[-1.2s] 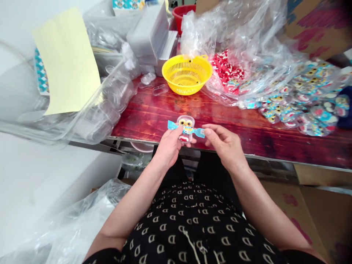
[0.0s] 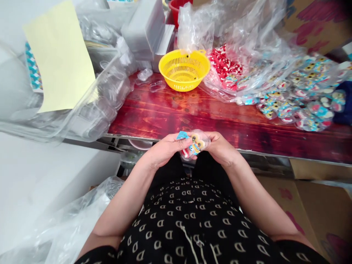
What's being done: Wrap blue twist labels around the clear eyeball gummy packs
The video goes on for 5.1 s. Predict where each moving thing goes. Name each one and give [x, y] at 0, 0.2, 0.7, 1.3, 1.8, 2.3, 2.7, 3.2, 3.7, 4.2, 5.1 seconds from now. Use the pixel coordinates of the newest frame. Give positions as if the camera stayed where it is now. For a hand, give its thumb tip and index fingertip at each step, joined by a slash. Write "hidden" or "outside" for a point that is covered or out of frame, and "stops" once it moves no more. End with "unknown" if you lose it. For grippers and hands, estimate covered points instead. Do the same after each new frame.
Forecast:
clear eyeball gummy pack with blue label: [194, 144] [200, 146] [189, 127] [195, 130] [193, 132] [194, 133] [197, 155] [192, 160] [189, 159] [198, 131] [268, 87]
left hand: [196, 140]/[199, 143] [200, 140]/[201, 153] [186, 124]/[189, 131] [189, 129]/[194, 129] [182, 125]/[185, 128] [191, 126]/[191, 129] [193, 150]/[198, 137] [193, 156]/[203, 137] [191, 150]/[197, 133] [203, 135]/[203, 143] [175, 118]/[172, 116]
right hand: [193, 146]/[191, 143] [196, 148]/[196, 141] [202, 134]/[199, 134] [191, 134]/[192, 135] [191, 136]/[193, 137] [193, 139]/[193, 138] [200, 153]/[192, 148] [198, 156]/[189, 153] [193, 153]/[184, 149] [203, 132]/[199, 135] [270, 83]/[264, 82]

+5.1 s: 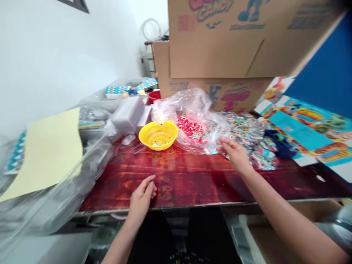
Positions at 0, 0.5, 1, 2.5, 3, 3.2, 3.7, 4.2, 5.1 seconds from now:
left hand: [155, 182]/[154, 178] [121, 209]/[129, 201] outside outside outside outside outside outside outside
right hand: [221, 142]/[218, 140] [169, 172]/[165, 174] [170, 173]/[168, 173] [173, 176]/[168, 177] [173, 195]/[167, 199] [173, 194]/[167, 198] [177, 202]/[170, 205] [153, 222]/[153, 218] unknown

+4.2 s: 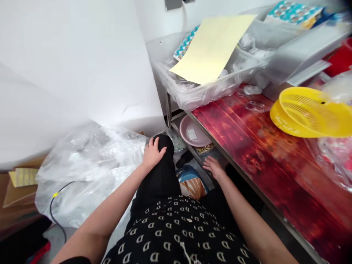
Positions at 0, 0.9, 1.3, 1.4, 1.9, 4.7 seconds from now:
pink plastic basin: [195, 131] hidden hidden hidden [179, 101] [175, 100]
left hand: [165, 147]/[158, 138] [159, 154]/[153, 146] [158, 154]/[153, 145] [159, 154]/[153, 145] [158, 154]/[153, 144] [156, 153]/[151, 143]

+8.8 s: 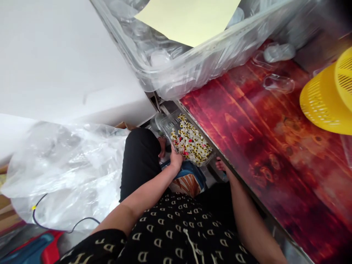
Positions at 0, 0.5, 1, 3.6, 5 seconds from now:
yellow plastic basket: [337, 95] [337, 95] [337, 95] [351, 100] [170, 143]
clear tray of eyeball gummies: [188, 139] [185, 138] [181, 137] [145, 171] hidden
left hand: [185, 152]/[173, 140] [183, 149]/[170, 139] [175, 158]/[160, 142] [73, 136]/[65, 118] unknown

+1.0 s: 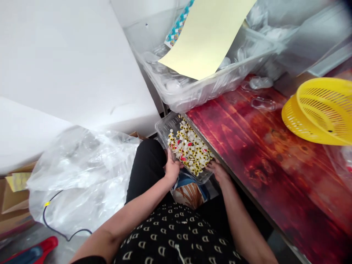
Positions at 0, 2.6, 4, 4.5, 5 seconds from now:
yellow plastic basket: [322, 111] [326, 116] [177, 150] [186, 153] [181, 168]
clear tray of eyeball gummies: [186, 147] [155, 171] hidden hidden hidden
left hand: [181, 165]/[168, 149] [109, 134]/[105, 122] unknown
right hand: [210, 160]/[210, 155] [325, 151]/[319, 139] [195, 152]/[187, 137] [206, 169]/[200, 147] [201, 188]/[196, 163]

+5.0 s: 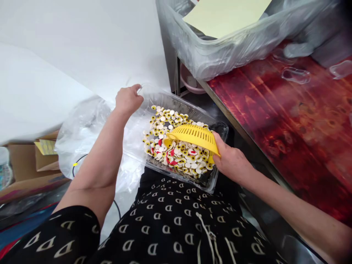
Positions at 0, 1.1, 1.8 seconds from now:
yellow plastic basket: [194, 140] [180, 142] [178, 139]
right hand: [215, 154]/[212, 133] [200, 152]/[192, 147] [198, 152]/[194, 152]

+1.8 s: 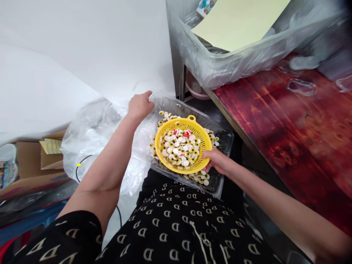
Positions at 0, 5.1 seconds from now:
yellow plastic basket: [183, 145] [338, 101]
left hand: [149, 105]/[150, 94] [164, 96]/[163, 91]
right hand: [203, 159]/[198, 158] outside/[345, 93]

